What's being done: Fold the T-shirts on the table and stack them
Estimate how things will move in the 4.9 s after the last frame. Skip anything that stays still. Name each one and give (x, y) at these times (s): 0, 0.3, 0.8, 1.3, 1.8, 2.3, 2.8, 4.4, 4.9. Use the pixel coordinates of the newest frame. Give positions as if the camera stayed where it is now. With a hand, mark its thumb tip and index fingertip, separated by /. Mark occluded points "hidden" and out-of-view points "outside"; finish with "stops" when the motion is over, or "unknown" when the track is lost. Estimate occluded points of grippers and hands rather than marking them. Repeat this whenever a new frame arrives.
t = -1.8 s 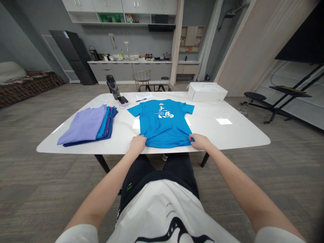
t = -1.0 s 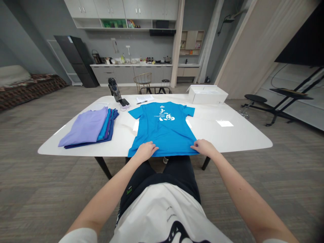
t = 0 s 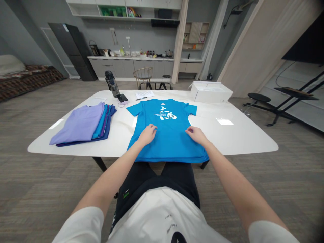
bright blue T-shirt with white print: (164, 127) (164, 127) (164, 128) (165, 131) (164, 131) (164, 131) (164, 130) (162, 112) (157, 129)
left hand: (156, 131)/(157, 129) (149, 130)/(146, 124) (152, 119)/(150, 115) (146, 107)/(141, 104) (140, 106)/(135, 104) (155, 104)/(152, 102) (159, 104)/(158, 102) unknown
right hand: (186, 132)/(187, 133) (186, 131)/(187, 127) (175, 119)/(176, 116) (182, 106)/(184, 105) (186, 105)/(191, 105) (170, 103)/(173, 101) (173, 102)/(174, 100) (162, 79)/(163, 83) (169, 102)/(168, 101)

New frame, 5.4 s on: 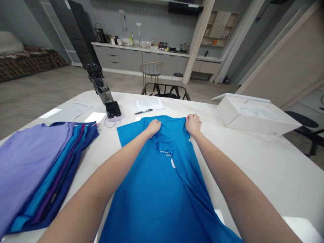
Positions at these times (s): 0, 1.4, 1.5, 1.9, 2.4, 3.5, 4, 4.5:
bright blue T-shirt with white print: (162, 172) (166, 195) (167, 194) (170, 194) (169, 197) (166, 221) (160, 225) (158, 223)
left hand: (162, 122)/(161, 126) (165, 157)/(169, 151) (165, 158)/(169, 151) (179, 184)/(186, 176) (186, 194)/(190, 185) (184, 224)/(193, 223) outside outside
right hand: (188, 118)/(187, 118) (189, 179)/(190, 171) (189, 178)/(190, 169) (192, 182)/(191, 177) (198, 208)/(197, 202) outside outside outside

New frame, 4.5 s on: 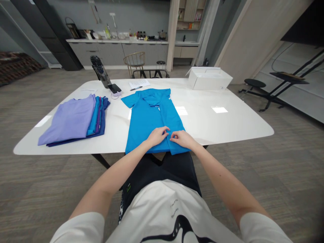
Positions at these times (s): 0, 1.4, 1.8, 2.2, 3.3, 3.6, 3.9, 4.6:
bright blue T-shirt with white print: (153, 120) (153, 123) (152, 123) (151, 121) (160, 122) stops
left hand: (168, 133)/(170, 131) (128, 96)/(127, 97) (126, 97)/(124, 98) (131, 93)/(131, 95) (149, 93)/(151, 93) (149, 93)/(149, 92) (151, 88)/(150, 87) (157, 98)/(156, 95)
right hand: (170, 140)/(172, 140) (143, 93)/(142, 92) (142, 91)/(142, 92) (144, 89)/(143, 90) (161, 88)/(160, 91) (161, 96)/(163, 96) (165, 88)/(166, 89) (164, 95)/(165, 95)

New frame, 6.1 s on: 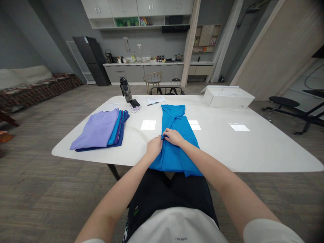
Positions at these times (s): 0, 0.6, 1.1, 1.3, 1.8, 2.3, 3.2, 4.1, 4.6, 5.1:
bright blue T-shirt with white print: (177, 138) (179, 138) (180, 138) (181, 137) (181, 138) (181, 138) (180, 139) (181, 132) (179, 128) (178, 127)
left hand: (161, 141)/(161, 139) (175, 160)/(177, 158) (181, 168)/(184, 166) (188, 169)/(189, 164) (177, 172)/(180, 171) (176, 176)/(179, 172) (166, 171)/(173, 172) (172, 139)/(172, 138) (172, 132)/(168, 132) (167, 128)/(165, 128)
right hand: (165, 137)/(163, 137) (178, 150)/(175, 148) (187, 160)/(184, 158) (190, 162)/(184, 161) (192, 162)/(188, 161) (186, 167)/(186, 165) (199, 164)/(196, 166) (202, 143)/(202, 144) (190, 132)/(194, 135) (193, 129)/(193, 129)

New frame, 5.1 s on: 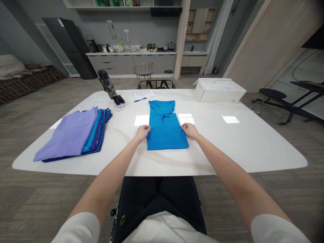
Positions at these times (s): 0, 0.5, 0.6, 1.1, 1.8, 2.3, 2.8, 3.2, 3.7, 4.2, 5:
bright blue T-shirt with white print: (166, 126) (165, 126) (166, 126) (165, 119) (164, 114) (165, 114) (165, 116) (164, 117) (165, 116) (164, 115) (163, 113)
left hand: (153, 128)/(151, 128) (155, 129)/(152, 127) (155, 130)/(153, 128) (154, 112)/(154, 112) (156, 98)/(156, 95) (155, 96)/(156, 93) (150, 100)/(153, 96) (163, 104)/(164, 101) (161, 104)/(164, 102) (162, 109)/(161, 106) (163, 118)/(162, 113)
right hand: (182, 127)/(182, 128) (178, 123)/(182, 127) (177, 128)/(181, 129) (176, 111)/(176, 112) (172, 98)/(173, 99) (171, 98)/(171, 97) (174, 99)/(173, 97) (163, 103)/(162, 101) (168, 102)/(169, 100) (165, 108)/(167, 105) (167, 117)/(170, 112)

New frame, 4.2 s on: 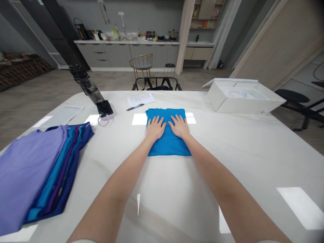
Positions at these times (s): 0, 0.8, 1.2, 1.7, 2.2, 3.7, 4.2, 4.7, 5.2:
bright blue T-shirt with white print: (168, 132) (168, 132) (168, 132) (167, 134) (169, 136) (172, 176) (188, 171) (257, 171) (264, 158)
left hand: (165, 124)/(164, 118) (167, 141)/(166, 132) (168, 142)/(167, 133) (165, 149)/(162, 138) (146, 158)/(151, 155) (153, 143)/(149, 135) (175, 137)/(175, 132) (234, 135)/(233, 132) (240, 128)/(237, 125)
right hand: (169, 122)/(172, 116) (173, 138)/(176, 129) (169, 143)/(169, 134) (177, 148)/(180, 137) (192, 158)/(188, 156) (185, 146)/(191, 146) (208, 144)/(210, 145) (262, 142)/(264, 142) (276, 134)/(279, 133)

